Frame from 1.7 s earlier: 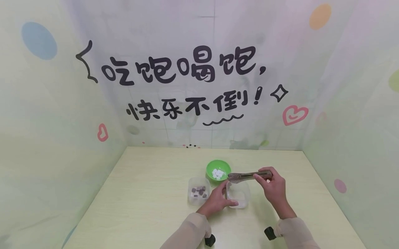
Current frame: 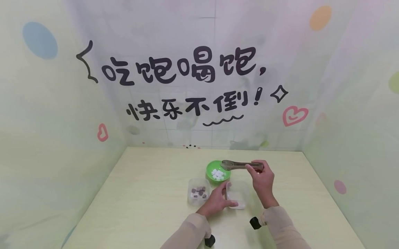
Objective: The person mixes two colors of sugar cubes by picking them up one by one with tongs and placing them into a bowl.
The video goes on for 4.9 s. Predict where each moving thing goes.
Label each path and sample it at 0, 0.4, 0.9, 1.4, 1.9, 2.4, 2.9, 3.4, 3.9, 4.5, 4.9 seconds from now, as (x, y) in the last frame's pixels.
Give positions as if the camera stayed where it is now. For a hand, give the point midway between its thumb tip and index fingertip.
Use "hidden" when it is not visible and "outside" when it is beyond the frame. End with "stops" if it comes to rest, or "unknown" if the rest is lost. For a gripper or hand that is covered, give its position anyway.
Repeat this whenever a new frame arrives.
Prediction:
metal tongs: (241, 165) (244, 169) (247, 175) (250, 180) (250, 186) (250, 189) (251, 189) (250, 189) (250, 184) (251, 179) (250, 176)
white sugar cube: hidden hidden hidden hidden hidden hidden hidden hidden (233, 190) (232, 182) (230, 178)
right hand: (244, 163) (246, 166) (250, 172) (252, 177) (251, 181) (249, 183) (247, 184) (248, 185) (251, 180) (253, 176) (253, 172)

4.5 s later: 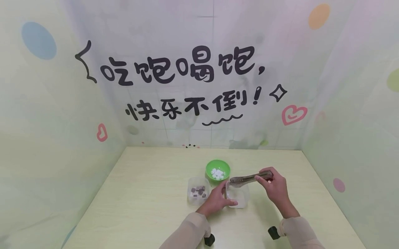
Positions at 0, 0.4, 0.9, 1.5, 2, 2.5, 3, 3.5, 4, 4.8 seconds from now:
metal tongs: (250, 178) (249, 175) (247, 169) (243, 165) (241, 165) (246, 166) (248, 169) (247, 174) (246, 179) (242, 182)
white sugar cube: (231, 182) (230, 177) (227, 170) (223, 165) hidden hidden hidden hidden hidden hidden
right hand: (252, 175) (252, 172) (250, 167) (246, 163) (245, 162) (249, 164) (251, 168) (250, 174) (249, 179) (245, 184)

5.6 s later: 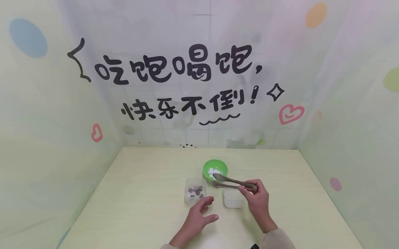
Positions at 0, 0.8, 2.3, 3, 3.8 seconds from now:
metal tongs: (234, 183) (226, 185) (212, 188) (207, 188) (206, 187)
left hand: (210, 205) (194, 203) (182, 188) (186, 187) (188, 185)
right hand: (237, 184) (229, 186) (216, 186) (207, 188) (204, 186)

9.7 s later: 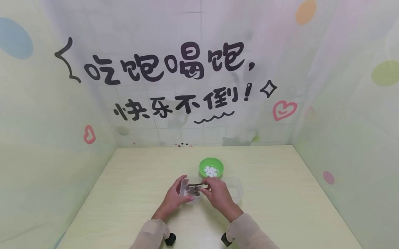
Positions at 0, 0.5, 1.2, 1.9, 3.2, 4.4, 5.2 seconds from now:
metal tongs: (198, 187) (199, 187) (203, 182) (210, 175) (222, 172) (204, 184) (200, 188)
brown sugar cube: hidden (189, 188) (190, 182) (196, 175) (208, 176) stops
right hand: (196, 187) (196, 186) (202, 181) (210, 175) (222, 173) (206, 183) (199, 185)

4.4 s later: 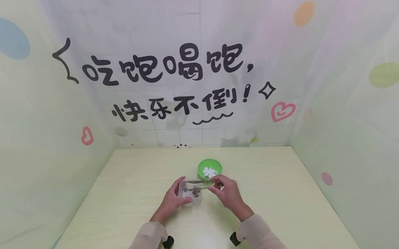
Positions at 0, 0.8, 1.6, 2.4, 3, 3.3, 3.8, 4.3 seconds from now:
metal tongs: (202, 185) (198, 189) (197, 188) (196, 188) (201, 184) (203, 182) (207, 178) (214, 174)
brown sugar cube: (185, 190) (185, 190) (185, 190) (185, 189) (187, 184) (188, 182) (191, 178) (198, 171)
right hand: (204, 184) (197, 187) (194, 186) (194, 186) (198, 183) (201, 181) (208, 178) (215, 175)

